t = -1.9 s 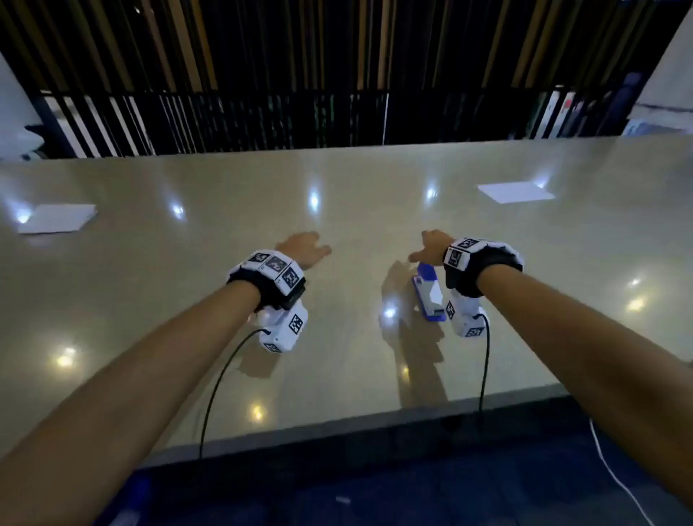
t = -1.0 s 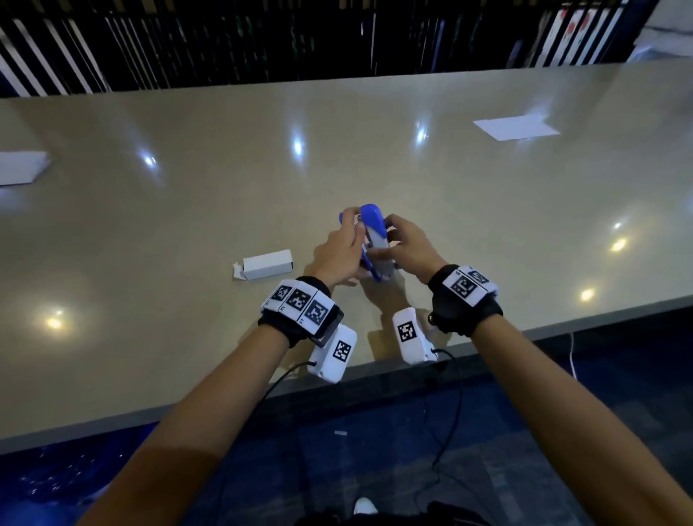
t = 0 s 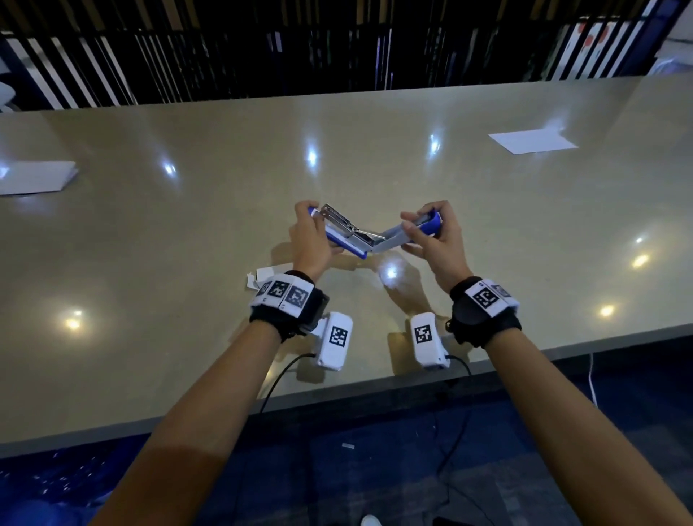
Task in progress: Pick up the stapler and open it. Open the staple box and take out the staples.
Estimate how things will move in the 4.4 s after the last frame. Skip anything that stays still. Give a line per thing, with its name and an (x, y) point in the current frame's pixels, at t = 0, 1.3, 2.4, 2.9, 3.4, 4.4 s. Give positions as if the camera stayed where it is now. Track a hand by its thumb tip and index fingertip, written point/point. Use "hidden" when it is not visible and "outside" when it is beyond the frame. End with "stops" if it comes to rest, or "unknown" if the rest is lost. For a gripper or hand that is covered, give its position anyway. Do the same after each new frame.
blue and white stapler: (371, 240) (353, 246) (340, 254) stops
small white staple box: (267, 277) (267, 277) (323, 246) (308, 230) (299, 232) (295, 227)
left hand: (318, 214)/(318, 206) (299, 237)/(298, 217) (327, 263)/(319, 243) (327, 242)/(324, 224) (315, 241)/(313, 223) (310, 239)/(307, 214)
right hand: (407, 224)/(421, 217) (354, 245)/(366, 244) (336, 265)/(339, 247) (316, 257)/(317, 244) (320, 226)/(322, 230) (315, 225)/(306, 221)

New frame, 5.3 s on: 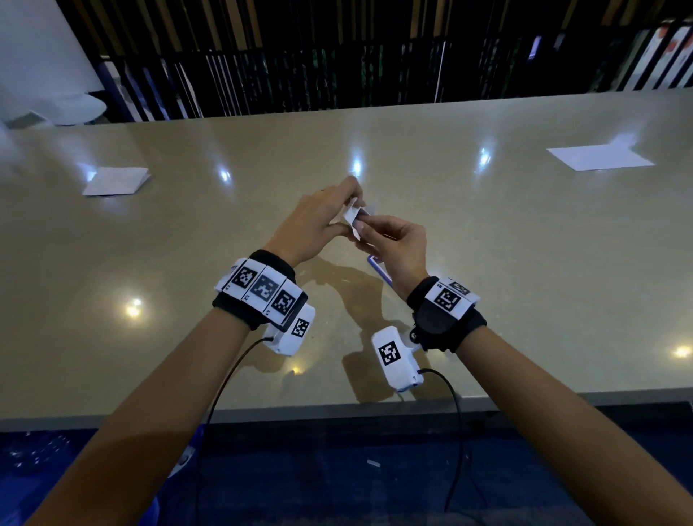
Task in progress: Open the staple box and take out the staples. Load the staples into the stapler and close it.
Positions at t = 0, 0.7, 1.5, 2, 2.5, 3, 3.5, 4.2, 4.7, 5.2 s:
small white staple box: (353, 217) (353, 215) (358, 207) (375, 202) (357, 209) (352, 215) (341, 261) (318, 279) (331, 288) hidden
strip of metal staples: hidden hidden hidden hidden (371, 210) (369, 212) (383, 238) (411, 237) (383, 247) (389, 252)
left hand: (354, 228)/(355, 208) (364, 220)/(358, 206) (344, 213)/(363, 197) (354, 203)/(384, 193) (351, 214)/(362, 194) (364, 234)/(354, 200) (348, 261)/(333, 236) (308, 288)/(301, 255) (378, 247)/(380, 234) (378, 270)/(376, 243)
right hand: (361, 227)/(359, 222) (364, 219)/(357, 215) (365, 221)/(360, 217) (368, 219)/(358, 211) (365, 220)/(363, 220) (376, 214)/(372, 218) (386, 229)/(390, 232) (412, 230)/(417, 221) (389, 250)/(392, 245) (394, 258)/(398, 248)

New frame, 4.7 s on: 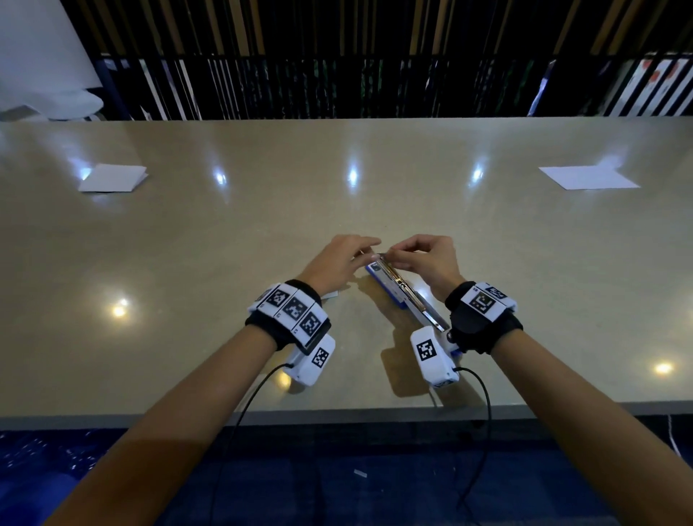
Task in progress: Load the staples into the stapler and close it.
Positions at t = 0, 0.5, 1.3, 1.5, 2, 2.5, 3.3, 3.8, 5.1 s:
blue and white stapler: (407, 294) (407, 294) (407, 294) (407, 294) (407, 294) (407, 294) (407, 294) (413, 302) (390, 280)
left hand: (377, 254)/(380, 242) (375, 278)/(375, 251) (369, 293)/(376, 276) (369, 292)/(375, 276) (378, 260)/(378, 258) (384, 252)/(383, 256) (380, 251)/(379, 251) (370, 273)/(367, 258) (367, 270)/(373, 262)
right hand: (388, 258)/(391, 253) (392, 266)/(396, 257) (379, 260)/(390, 261) (378, 264)/(393, 262) (389, 270)/(399, 260) (385, 267)/(392, 265) (382, 263)/(392, 262) (403, 295)/(426, 291) (391, 259)/(396, 255)

